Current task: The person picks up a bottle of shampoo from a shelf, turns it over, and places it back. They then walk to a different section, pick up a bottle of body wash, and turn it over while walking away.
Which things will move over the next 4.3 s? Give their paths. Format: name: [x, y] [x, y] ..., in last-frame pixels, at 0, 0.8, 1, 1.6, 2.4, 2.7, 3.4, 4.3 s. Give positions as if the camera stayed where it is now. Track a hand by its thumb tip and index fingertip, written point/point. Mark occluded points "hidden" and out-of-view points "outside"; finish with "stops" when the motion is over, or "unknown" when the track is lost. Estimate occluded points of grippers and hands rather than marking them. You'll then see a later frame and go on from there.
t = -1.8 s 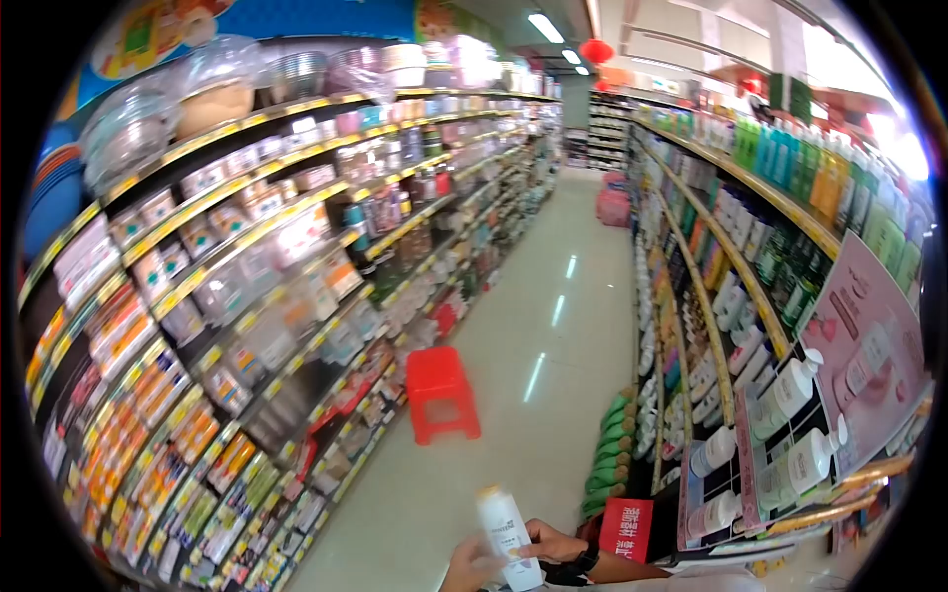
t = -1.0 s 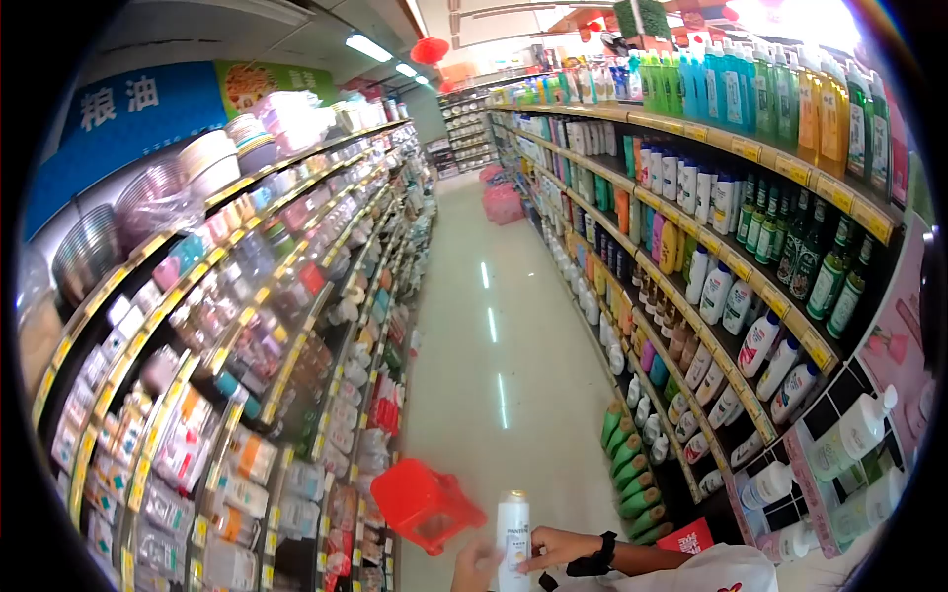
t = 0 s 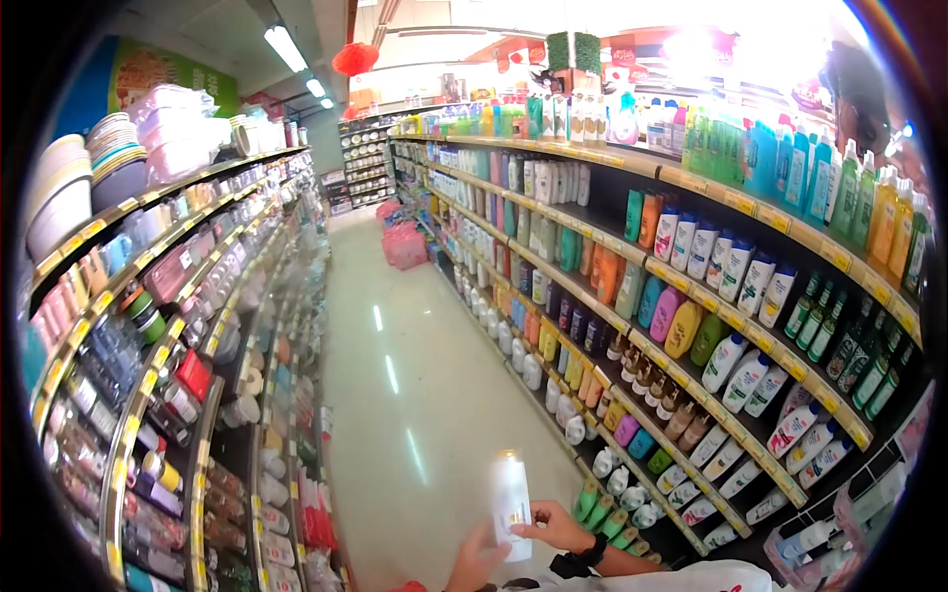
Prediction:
white shampoo bottle with gold cap: [511, 506] [485, 359] [495, 332] [508, 251] [550, 183] [562, 177] [573, 181] [567, 177]
left hand: [505, 544]/[495, 519] [483, 369]/[487, 367] [491, 344]/[493, 338] [502, 261]/[504, 255] [541, 195]/[544, 187] [551, 184]/[557, 180] [565, 182]/[570, 182] [556, 184]/[564, 181]
right hand: [512, 531]/[506, 521] [492, 363]/[491, 374] [501, 332]/[504, 346] [509, 258]/[515, 257] [543, 189]/[552, 189] [559, 182]/[568, 185] [571, 189]/[581, 188] [568, 185]/[579, 181]

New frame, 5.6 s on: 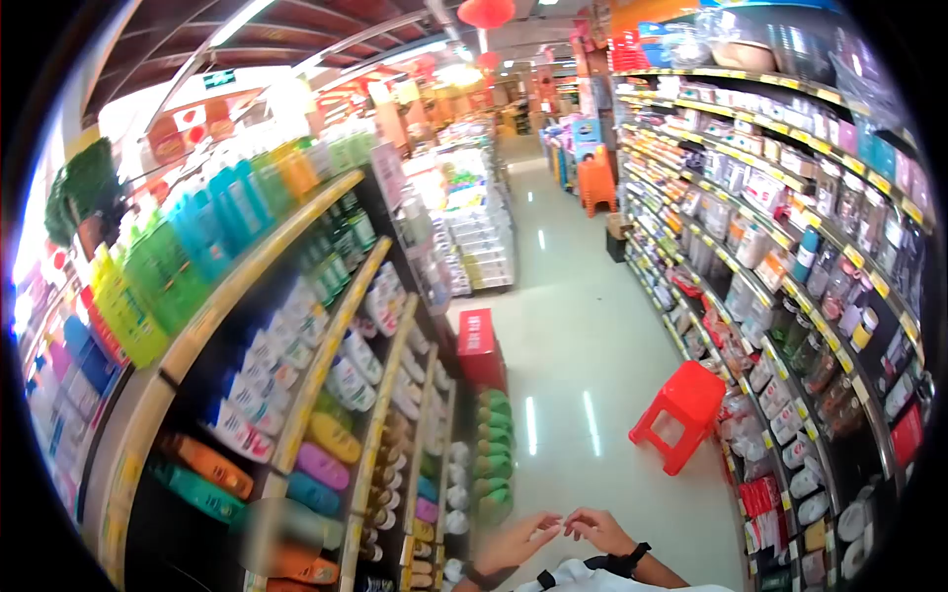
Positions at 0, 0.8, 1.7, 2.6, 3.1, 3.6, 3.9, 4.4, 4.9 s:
left hand: [558, 530]/[560, 519] [558, 439]/[566, 437] [530, 317]/[536, 320] [528, 246]/[529, 253] [505, 210]/[510, 213] [491, 207]/[492, 209] [482, 192]/[483, 195] [472, 180]/[475, 182] [450, 191]/[452, 195]
right hand: [573, 525]/[567, 525] [604, 406]/[600, 414] [555, 285]/[553, 289] [534, 236]/[535, 239] [511, 211]/[511, 214] [492, 203]/[490, 203] [481, 189]/[484, 191] [477, 193]/[479, 195] [463, 194]/[464, 197]

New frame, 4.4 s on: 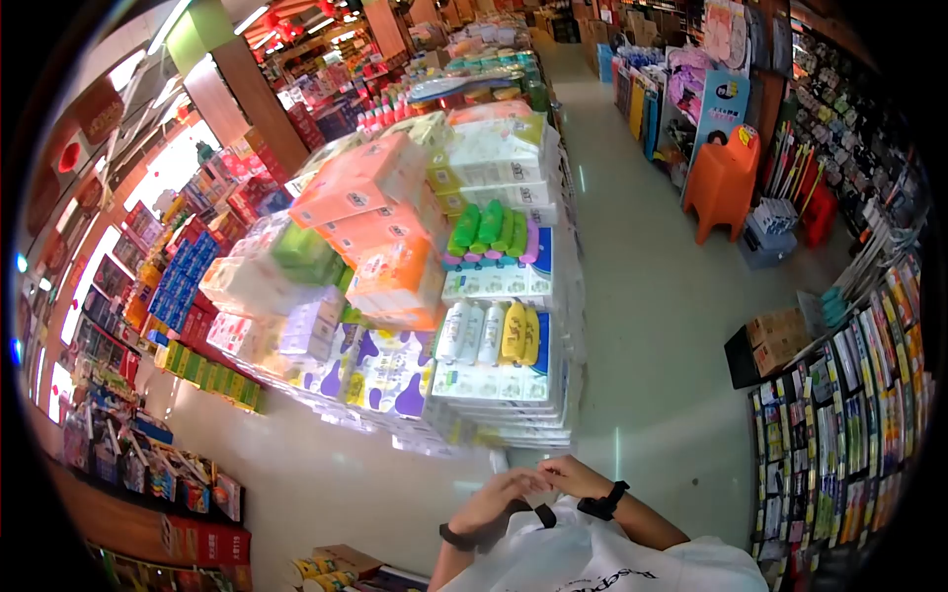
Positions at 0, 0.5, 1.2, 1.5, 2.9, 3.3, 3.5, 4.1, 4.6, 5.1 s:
white shampoo bottle with gold cap: [471, 332] [471, 332] [460, 326] [462, 319] outside outside outside hidden hidden hidden
left hand: [526, 481]/[540, 486] [439, 357]/[445, 357] [449, 343]/[451, 343] [445, 340]/[451, 340] outside/[608, 583] outside outside unknown
right hand: [539, 476]/[543, 485] [482, 391]/[488, 391] [449, 332]/[463, 339] [450, 333]/[463, 330] outside outside outside unknown

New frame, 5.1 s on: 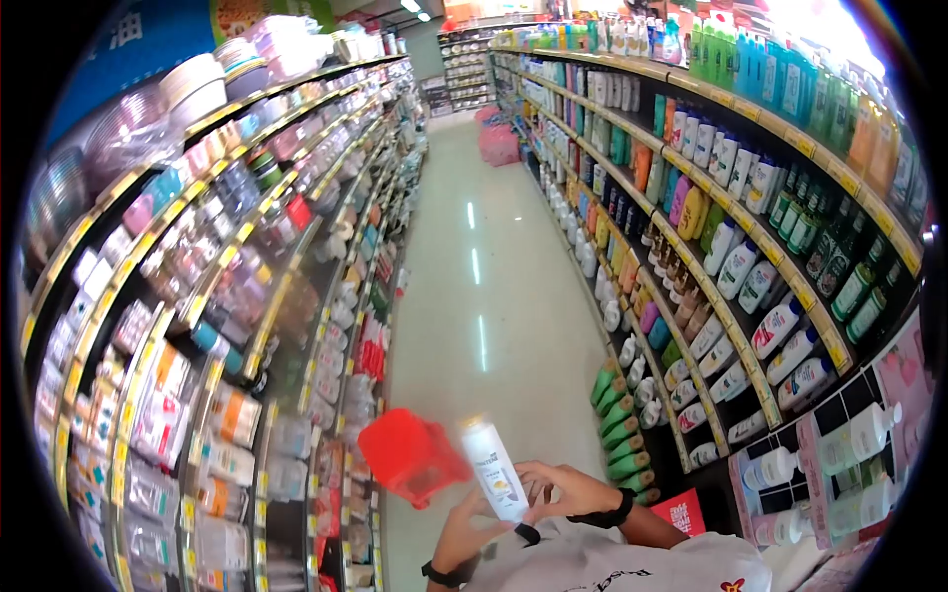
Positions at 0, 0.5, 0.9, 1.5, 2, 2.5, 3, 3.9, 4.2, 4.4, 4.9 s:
white shampoo bottle with gold cap: [493, 469] [484, 357] [469, 285] [494, 220] [527, 178] [542, 158] [567, 139] [617, 95] [624, 98] stops
left hand: [513, 525]/[490, 473] [478, 400]/[476, 371] [456, 318]/[456, 289] [483, 237]/[485, 222] [516, 189]/[518, 176] [528, 167]/[534, 156] [544, 137]/[552, 128] [596, 94]/[602, 85] [605, 97]/[610, 89] [606, 100]/[613, 92] [597, 100]/[608, 91]
right hand: [526, 513]/[511, 466] [496, 396]/[496, 356] [465, 309]/[471, 283] [491, 231]/[499, 214] [524, 188]/[532, 174] [534, 162]/[543, 152] [552, 139]/[563, 135] [603, 93]/[611, 86] [611, 94]/[619, 89] stops

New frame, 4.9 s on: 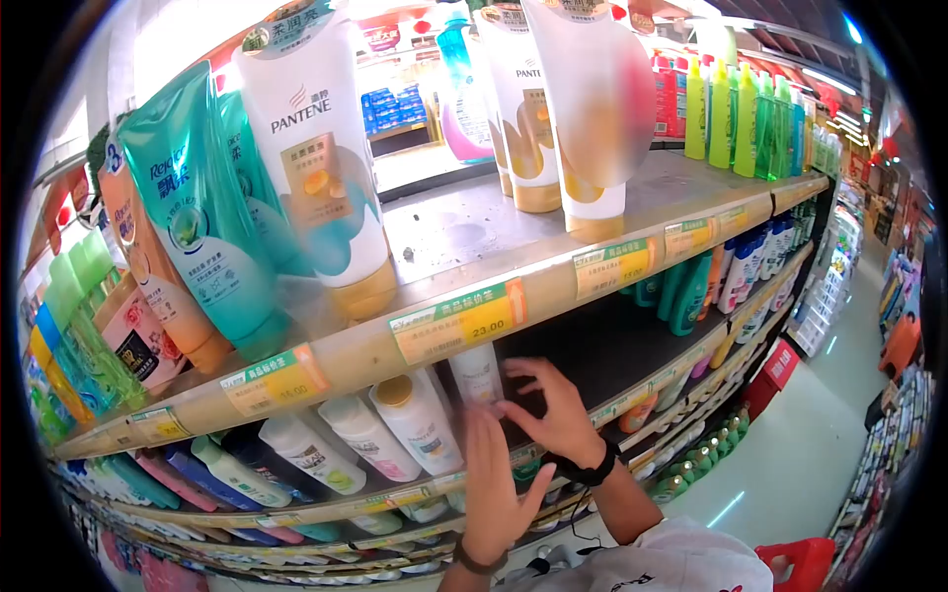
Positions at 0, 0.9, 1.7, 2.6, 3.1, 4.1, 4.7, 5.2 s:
left hand: [553, 466]/[491, 413] outside/[578, 584] outside [848, 481]/[846, 478] [855, 444]/[851, 445] [871, 355]/[865, 357] [867, 307]/[866, 312] [860, 292]/[857, 297]
right hand: [507, 401]/[513, 367] [630, 563]/[628, 556] [800, 560]/[796, 561] [871, 459]/[868, 463] [872, 422]/[870, 425] [879, 345]/[879, 352] [869, 306]/[871, 314] [864, 293]/[864, 300]

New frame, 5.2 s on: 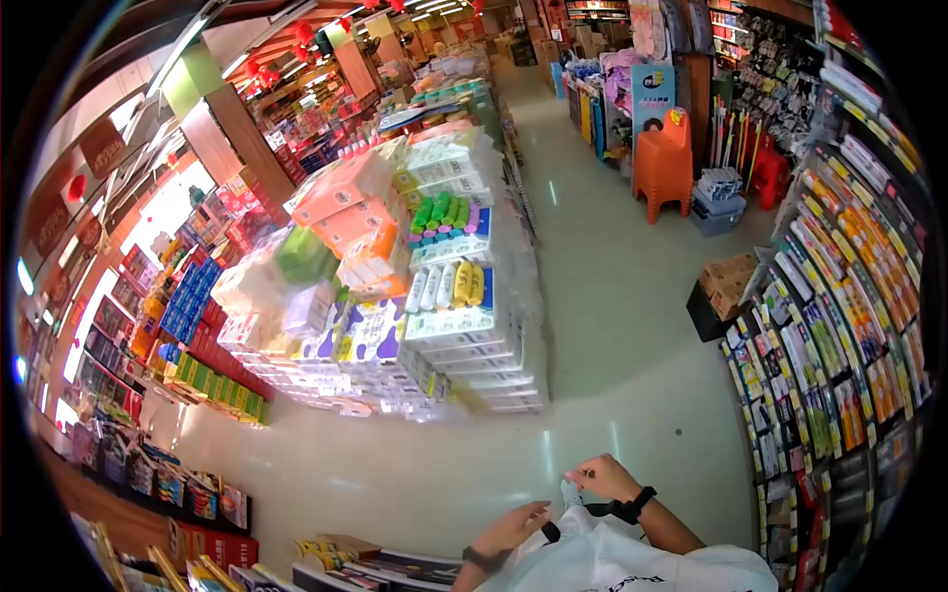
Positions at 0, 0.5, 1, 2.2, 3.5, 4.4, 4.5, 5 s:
white shampoo bottle with gold cap: [446, 286] [446, 286] [446, 286] [439, 289] [618, 479] outside outside outside
left hand: [549, 516]/[547, 504] [503, 390]/[505, 389] [450, 326]/[451, 321] [441, 313]/[445, 322] [605, 479]/[612, 484] outside outside outside
right hand: [570, 475]/[580, 483] [529, 374]/[548, 387] [469, 305]/[487, 311] [441, 299]/[447, 312] [626, 484]/[611, 486] outside outside outside

